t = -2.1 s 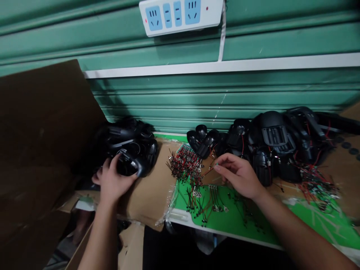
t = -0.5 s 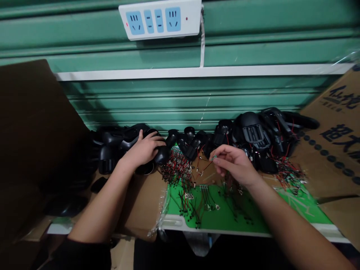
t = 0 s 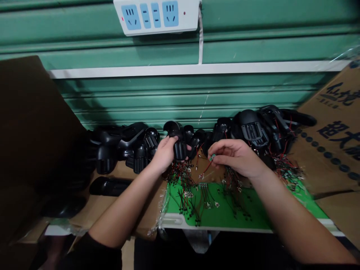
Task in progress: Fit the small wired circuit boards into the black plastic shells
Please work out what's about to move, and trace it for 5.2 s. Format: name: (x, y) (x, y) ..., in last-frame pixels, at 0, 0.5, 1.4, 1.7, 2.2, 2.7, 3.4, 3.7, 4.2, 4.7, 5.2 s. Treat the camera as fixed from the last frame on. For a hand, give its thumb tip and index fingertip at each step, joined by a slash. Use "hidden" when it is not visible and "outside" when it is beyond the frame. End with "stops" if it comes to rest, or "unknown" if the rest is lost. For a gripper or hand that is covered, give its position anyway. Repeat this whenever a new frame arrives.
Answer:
black plastic shell: (179, 146) (190, 150) (195, 156) (196, 157) (196, 157) (193, 155) stops
small wired circuit board: (213, 157) (201, 156) (200, 157) (201, 159) (200, 159) (200, 167) stops
left hand: (179, 135)/(181, 140) (203, 162)/(195, 154) (204, 169)/(199, 158) (203, 171)/(201, 159) (203, 170)/(200, 157) (197, 167)/(194, 157) (202, 165)/(193, 160) (203, 165)/(194, 160) (203, 164)/(194, 160) (203, 164)/(194, 160) (200, 163)/(195, 159)
right hand: (212, 161)/(211, 155) (202, 158)/(202, 153) (203, 158)/(200, 155) (201, 159)/(206, 159) (200, 160)/(208, 161) (198, 170)/(203, 175) (201, 169)/(205, 173) (200, 169)/(203, 173) (200, 169)/(205, 177) (200, 169)/(205, 174) (201, 167)/(203, 168)

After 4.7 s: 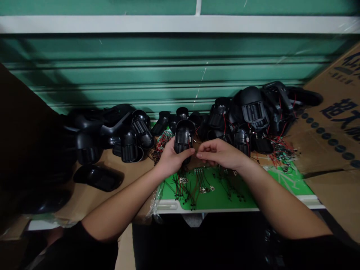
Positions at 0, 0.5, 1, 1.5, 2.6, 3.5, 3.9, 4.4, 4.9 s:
black plastic shell: (184, 137) (185, 138) (190, 141) (190, 142) (189, 143) (191, 142) stops
left hand: (198, 150)/(188, 145) (195, 149)/(189, 145) (203, 157)/(195, 148) (202, 156)/(195, 147) (196, 150)/(192, 145) (200, 159)/(193, 145) (200, 160)/(192, 146) (199, 161)/(193, 147) (198, 158)/(193, 145)
right hand: (195, 156)/(199, 160) (196, 153)/(198, 153) (196, 147)/(193, 148) (198, 148)/(193, 149) (198, 150)/(193, 148) (198, 152)/(192, 150) (199, 152)/(192, 151) (199, 154)/(192, 153) (197, 150)/(198, 151)

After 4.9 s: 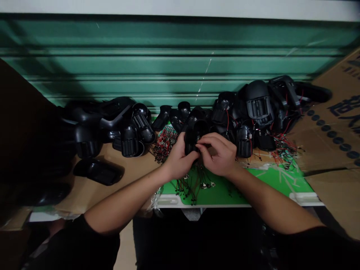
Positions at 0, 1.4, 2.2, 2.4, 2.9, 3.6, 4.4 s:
black plastic shell: (193, 137) (181, 109) (183, 114) stops
black plastic shell: (162, 117) hidden (163, 113) (157, 113) (152, 102) (191, 132) (185, 133)
strip of wired circuit boards: (200, 167) (200, 167) (200, 167) (200, 167) (199, 165) (203, 156) (200, 139)
left hand: (200, 153)/(194, 140) (176, 120)/(165, 105) (165, 125)/(157, 120) (158, 121)/(153, 116) (160, 113)/(154, 108) (199, 151)/(194, 147) (197, 143)/(188, 148)
right hand: (199, 146)/(200, 146) (193, 151)/(195, 146) (199, 163)/(198, 164) (204, 170)/(201, 167) (200, 168)/(201, 165) (204, 159)/(204, 158) (201, 140)/(204, 141)

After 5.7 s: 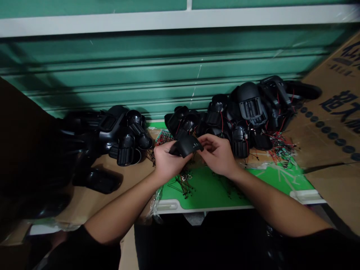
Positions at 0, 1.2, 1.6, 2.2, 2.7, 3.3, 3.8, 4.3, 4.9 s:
black plastic shell: (186, 146) (169, 132) (165, 132) stops
strip of wired circuit boards: (199, 149) (196, 147) (201, 141) (199, 144) (202, 144) (197, 148) (200, 150) (205, 154) (211, 147)
small wired circuit board: hidden (186, 136) (183, 134) (183, 133) (180, 133) (182, 133) (179, 132) stops
left hand: (191, 153)/(185, 154) (188, 140)/(185, 146) (184, 137)/(181, 142) (184, 139)/(182, 143) (183, 136)/(180, 138) (184, 137)/(182, 139) (181, 135)/(180, 138) stops
right hand: (194, 148)/(196, 147) (193, 150)/(195, 149) (197, 141)/(202, 141) (196, 144)/(200, 144) (199, 144)/(202, 144) (195, 148)/(197, 148) (194, 156)/(192, 154) (193, 159)/(194, 161) (197, 153)/(200, 154)

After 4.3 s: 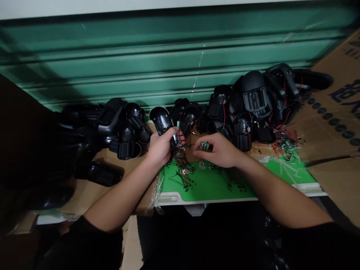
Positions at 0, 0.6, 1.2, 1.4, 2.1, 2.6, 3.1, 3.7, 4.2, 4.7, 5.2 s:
black plastic shell: (164, 124) (165, 125) (163, 124) (164, 123) (168, 126) (166, 124) (170, 126) (180, 129) (190, 133) stops
strip of wired circuit boards: (205, 147) (212, 140) (213, 141) (215, 139) (204, 146) (216, 164) (207, 165) (202, 166) stops
small wired circuit board: (178, 124) (179, 125) (178, 124) (181, 125) (186, 129) (182, 126) (186, 129) (197, 137) (197, 135) stops
left hand: (180, 128)/(179, 131) (181, 128)/(180, 131) (180, 128)/(179, 131) (183, 129)/(181, 135) (188, 132)/(185, 138) (184, 129)/(182, 134) (188, 132)/(185, 138) (196, 140)/(194, 142) (204, 149)/(195, 136) stops
right hand: (193, 153)/(194, 154) (197, 146)/(200, 147) (200, 149)/(202, 150) (201, 148)/(204, 148) (193, 154)/(194, 154) (213, 181)/(211, 180) (203, 174)/(196, 169) (199, 140)/(198, 133) (199, 136)/(198, 132) (199, 136)/(197, 132) (199, 138)/(193, 132)

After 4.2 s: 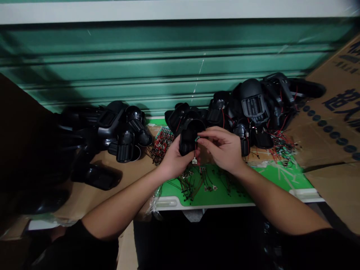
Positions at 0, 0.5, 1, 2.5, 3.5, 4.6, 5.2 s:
small wired circuit board: (197, 140) (196, 140) (195, 139) (193, 153) (196, 146) (195, 146) (197, 144)
left hand: (204, 154)/(195, 140) (202, 153)/(195, 138) (204, 154)/(195, 139) (192, 153)/(189, 139) (200, 154)/(194, 144) (204, 152)/(195, 144) (202, 149)/(197, 144)
right hand: (199, 140)/(198, 136) (199, 141)/(197, 137) (199, 142)/(193, 137) (192, 154)/(196, 158) (198, 145)/(197, 146) stops

